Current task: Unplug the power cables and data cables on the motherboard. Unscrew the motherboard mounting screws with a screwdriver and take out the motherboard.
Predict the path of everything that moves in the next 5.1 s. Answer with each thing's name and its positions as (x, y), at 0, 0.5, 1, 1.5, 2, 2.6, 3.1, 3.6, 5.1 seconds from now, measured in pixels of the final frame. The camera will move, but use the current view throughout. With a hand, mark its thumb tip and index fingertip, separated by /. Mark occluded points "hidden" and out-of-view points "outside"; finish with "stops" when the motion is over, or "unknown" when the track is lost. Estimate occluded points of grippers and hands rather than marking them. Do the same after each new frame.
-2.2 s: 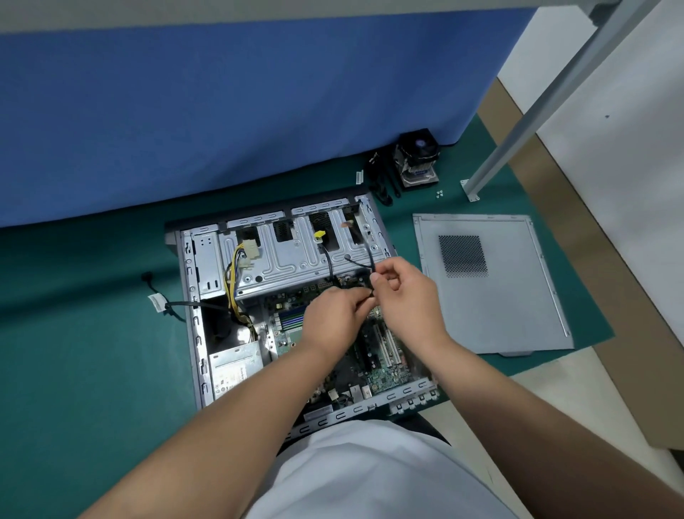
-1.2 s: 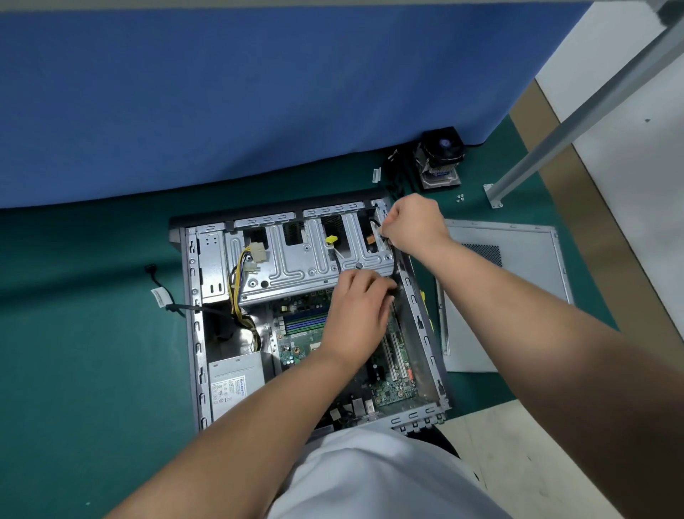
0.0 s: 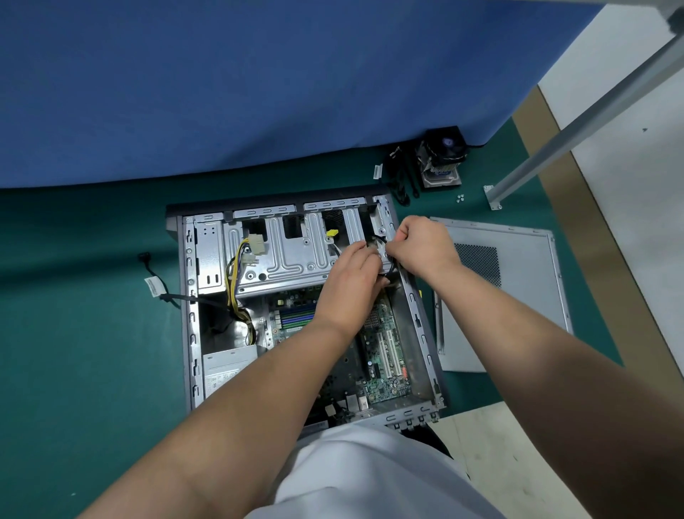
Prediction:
open desktop computer case: (303, 317) (303, 317) (303, 317) (307, 326) (302, 323) (302, 326) (301, 339) stops
yellow and green screwdriver: (420, 293) (420, 293) (420, 293) (420, 293) (420, 293) (420, 293) (420, 293) (420, 293) (344, 335)
left hand: (378, 278)/(373, 267) (381, 278)/(372, 272) (380, 279)/(371, 275) (329, 297)/(339, 279) (284, 361)/(271, 362) (272, 363)/(258, 365) (267, 372)/(252, 379) (315, 276)/(313, 247) (287, 352)/(286, 348)
right hand: (396, 247)/(399, 246) (395, 255)/(396, 250) (397, 255)/(403, 243) (390, 301)/(396, 259) (402, 315)/(402, 261) (407, 313)/(417, 274) (406, 322)/(414, 289) (425, 300)/(429, 292) (354, 315)/(366, 300)

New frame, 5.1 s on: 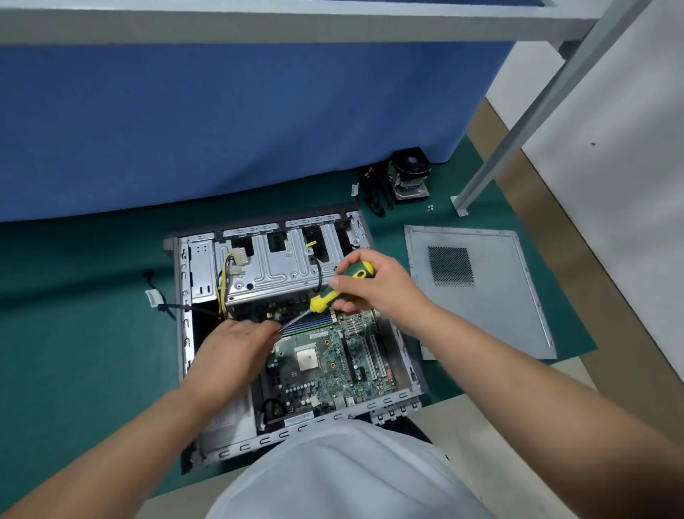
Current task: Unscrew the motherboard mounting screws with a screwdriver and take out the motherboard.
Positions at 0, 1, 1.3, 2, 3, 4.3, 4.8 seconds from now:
yellow and green screwdriver: (321, 303) (272, 314) (256, 316) (251, 323) (245, 324) (236, 326) (231, 329)
left hand: (275, 333)/(275, 333) (223, 317)/(225, 279) (219, 320)/(223, 277) (217, 322)/(221, 278) (219, 321)/(221, 277) (224, 348)/(217, 322) (223, 349)/(216, 324)
right hand: (329, 289)/(339, 277) (289, 312)/(288, 296) (276, 314)/(272, 299) (270, 320)/(264, 305) (265, 323)/(259, 307) (253, 332)/(239, 314) (238, 314)/(249, 292)

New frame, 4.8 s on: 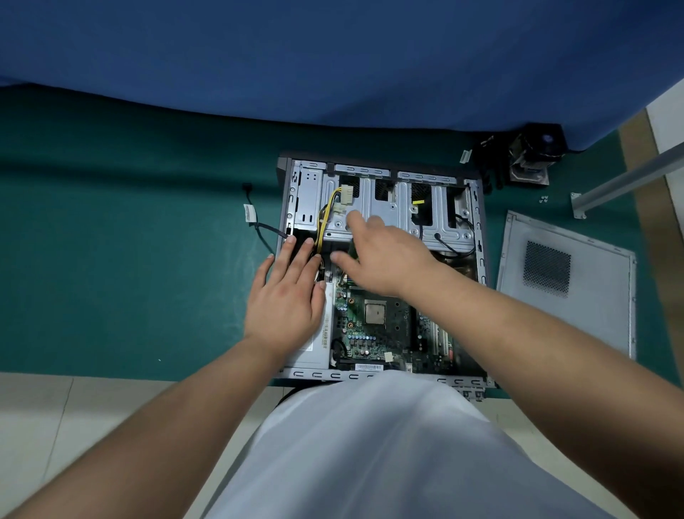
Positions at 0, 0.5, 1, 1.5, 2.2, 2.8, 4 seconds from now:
yellow and green screwdriver: (344, 264) (345, 267) (348, 265) (348, 264) (333, 255) (347, 257) (350, 267)
right hand: (340, 251)/(352, 233) (345, 254)/(346, 247) (351, 258)/(348, 238) (348, 253)/(349, 234) (336, 274)/(335, 254) (349, 249)/(361, 248) (362, 269)/(349, 252)

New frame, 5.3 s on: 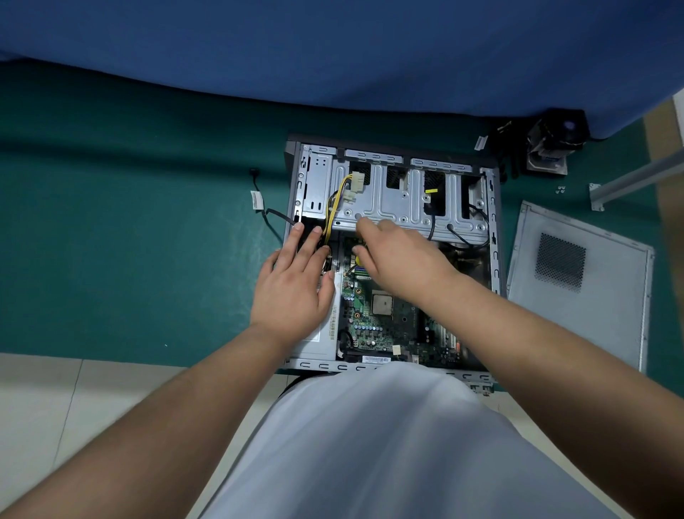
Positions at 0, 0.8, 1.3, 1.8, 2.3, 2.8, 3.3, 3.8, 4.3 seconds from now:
yellow and green screwdriver: (359, 258) (370, 262) (400, 261) (467, 261) (469, 265) (517, 253) (498, 241) (520, 226) (530, 195)
small silver screw: hidden hidden (361, 270) (392, 250) (391, 247) (404, 244) (456, 230) (493, 209) hidden
left hand: (325, 270)/(319, 247) (326, 271)/(321, 248) (327, 271)/(326, 245) (373, 254)/(379, 251) (390, 248)/(393, 245) (402, 243)/(400, 242) (466, 225)/(470, 237) (497, 207)/(501, 221) (451, 169)/(446, 145)
right hand: (356, 251)/(360, 232) (381, 263)/(376, 262) (417, 260)/(414, 259) (504, 268)/(499, 262) (503, 270)/(513, 256) (563, 231)/(563, 235) (471, 242)/(479, 232) (500, 217)/(504, 219) (517, 199)/(518, 204)

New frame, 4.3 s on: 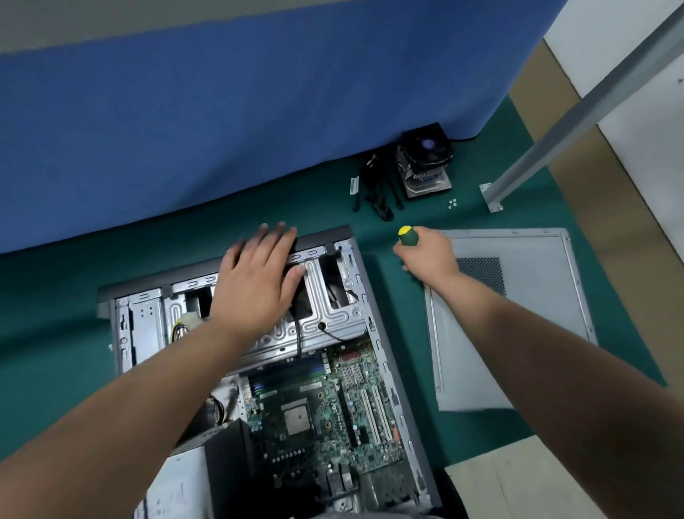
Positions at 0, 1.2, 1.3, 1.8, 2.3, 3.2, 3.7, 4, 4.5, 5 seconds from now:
yellow and green screwdriver: (409, 239) (412, 270) (393, 302) (328, 379) (349, 378) (340, 373) (330, 394) (332, 394) (335, 383) (329, 391)
left hand: (297, 262)/(288, 232) (320, 299)/(317, 263) (351, 361)/(352, 319) (300, 412)/(309, 406) (227, 413)/(223, 362) (220, 413)/(217, 362) (219, 414)/(216, 361) stops
right hand: (398, 247)/(402, 252) (404, 224)/(409, 211) (392, 250)/(396, 237) (323, 359)/(355, 312) (346, 372)/(366, 338) (335, 374)/(349, 342) (327, 376)/(342, 359) (328, 383)/(344, 362) (317, 386)/(330, 356) (333, 390)/(330, 363)

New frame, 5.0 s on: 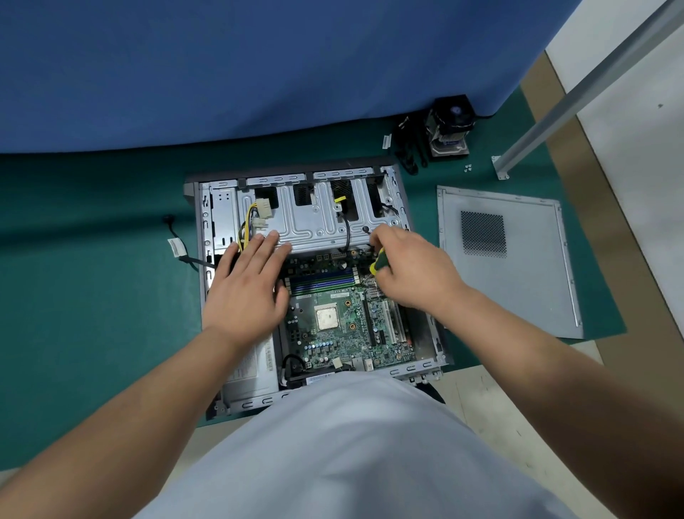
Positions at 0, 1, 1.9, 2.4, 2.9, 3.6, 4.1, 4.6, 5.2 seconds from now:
yellow and green screwdriver: (376, 266) (372, 267) (384, 273) (400, 269) (406, 273) (408, 258) (430, 219) (422, 224) (452, 194)
small silver screw: hidden hidden hidden (362, 284) (345, 283) (342, 272) (376, 252) (389, 229) hidden
left hand: (282, 283)/(282, 243) (281, 282)/(282, 242) (281, 281)/(282, 241) (284, 280)/(287, 244) (334, 283)/(341, 289) (339, 276)/(345, 275) (370, 255)/(367, 246) (384, 233)/(382, 221) (346, 175)/(351, 157)
right hand: (381, 264)/(378, 246) (379, 261)/(378, 246) (402, 275)/(389, 264) (422, 268)/(413, 257) (441, 271)/(437, 260) (433, 243)/(428, 240) (400, 227)/(403, 220) (390, 230)/(395, 226) (433, 192)/(432, 195)

